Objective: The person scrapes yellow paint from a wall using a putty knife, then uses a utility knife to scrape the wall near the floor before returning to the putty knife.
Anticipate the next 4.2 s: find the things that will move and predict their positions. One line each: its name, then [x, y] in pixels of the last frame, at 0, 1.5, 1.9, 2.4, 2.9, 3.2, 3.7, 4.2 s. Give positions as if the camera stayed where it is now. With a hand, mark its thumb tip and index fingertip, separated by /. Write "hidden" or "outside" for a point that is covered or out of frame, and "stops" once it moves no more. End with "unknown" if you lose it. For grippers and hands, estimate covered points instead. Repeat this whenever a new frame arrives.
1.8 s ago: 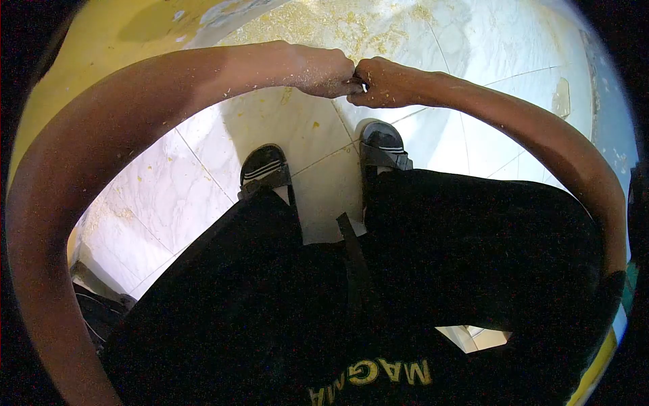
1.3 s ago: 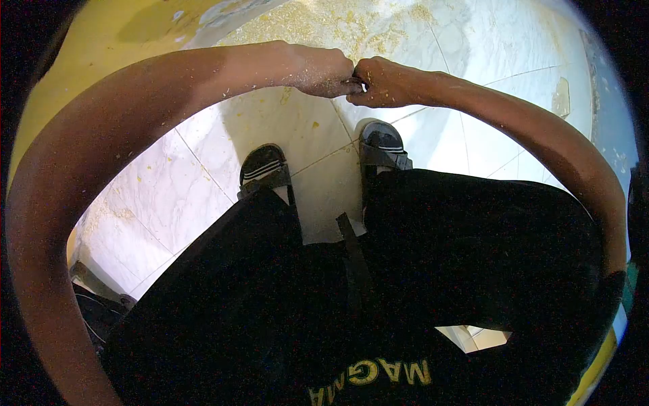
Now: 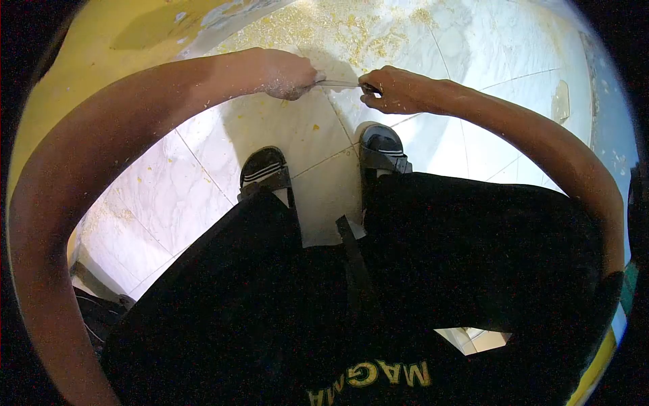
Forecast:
putty knife with black handle: [354, 85] [362, 89] [353, 93] [342, 93] [342, 93] [318, 95] [294, 87] [288, 78]
left hand: [300, 88]/[301, 84] [298, 91]/[290, 81] [321, 88]/[316, 85] [313, 87]/[306, 81] [305, 92]/[305, 82] [320, 110]/[316, 98] [287, 90]/[284, 85] [278, 80]/[273, 76]
right hand: [361, 98]/[374, 97] [379, 99]/[385, 95] [367, 104]/[374, 107] [376, 102]/[381, 96] [366, 109]/[375, 114] [350, 117]/[353, 115] [394, 107]/[393, 99] [385, 103]/[385, 98]

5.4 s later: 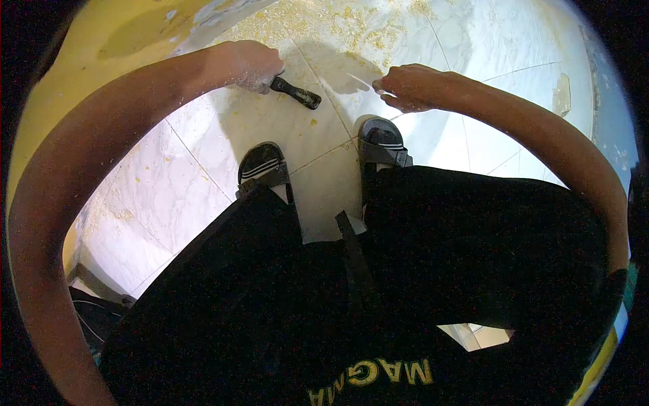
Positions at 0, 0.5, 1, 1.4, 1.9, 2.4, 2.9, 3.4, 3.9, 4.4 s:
left hand: [260, 87]/[261, 78] [261, 85]/[258, 75] [279, 90]/[264, 76] [290, 82]/[269, 75] [280, 83]/[267, 77] [273, 84]/[267, 77] [284, 87]/[267, 77] stops
right hand: [387, 99]/[390, 96] [387, 97]/[389, 94] [388, 98]/[390, 94] [388, 98]/[390, 95] [387, 98]/[392, 96] [387, 98]/[389, 95] [386, 100]/[401, 96] [393, 105]/[405, 102] [369, 129]/[399, 109] [368, 123]/[398, 110]

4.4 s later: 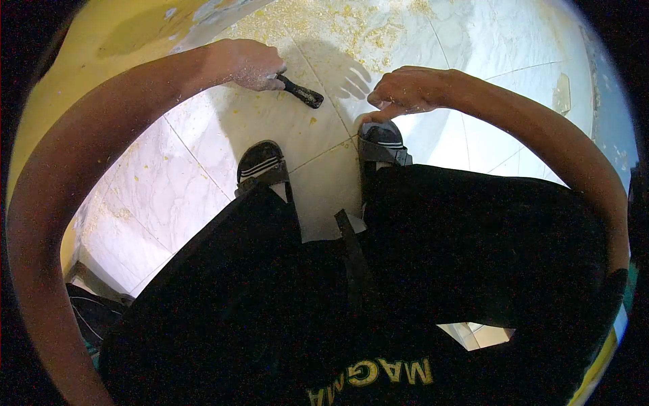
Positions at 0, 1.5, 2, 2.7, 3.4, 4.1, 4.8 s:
putty knife with black handle: [282, 80] [290, 85] [274, 81] [279, 79] [281, 79] [291, 84] [303, 91]
left hand: [280, 87]/[267, 76] [290, 95]/[281, 77] [259, 82]/[257, 76] [264, 78]/[262, 73] [267, 78]/[265, 73] unknown
right hand: [367, 122]/[397, 110] [384, 113]/[369, 98] [389, 100]/[383, 91] [392, 100]/[391, 93] [393, 101]/[391, 93] unknown

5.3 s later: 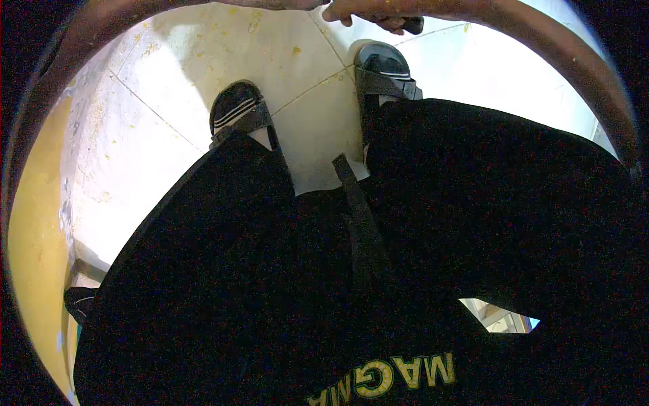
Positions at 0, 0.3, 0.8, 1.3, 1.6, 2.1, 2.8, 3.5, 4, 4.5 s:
putty knife with black handle: [321, 4] [351, 2] [351, 2] outside outside outside stops

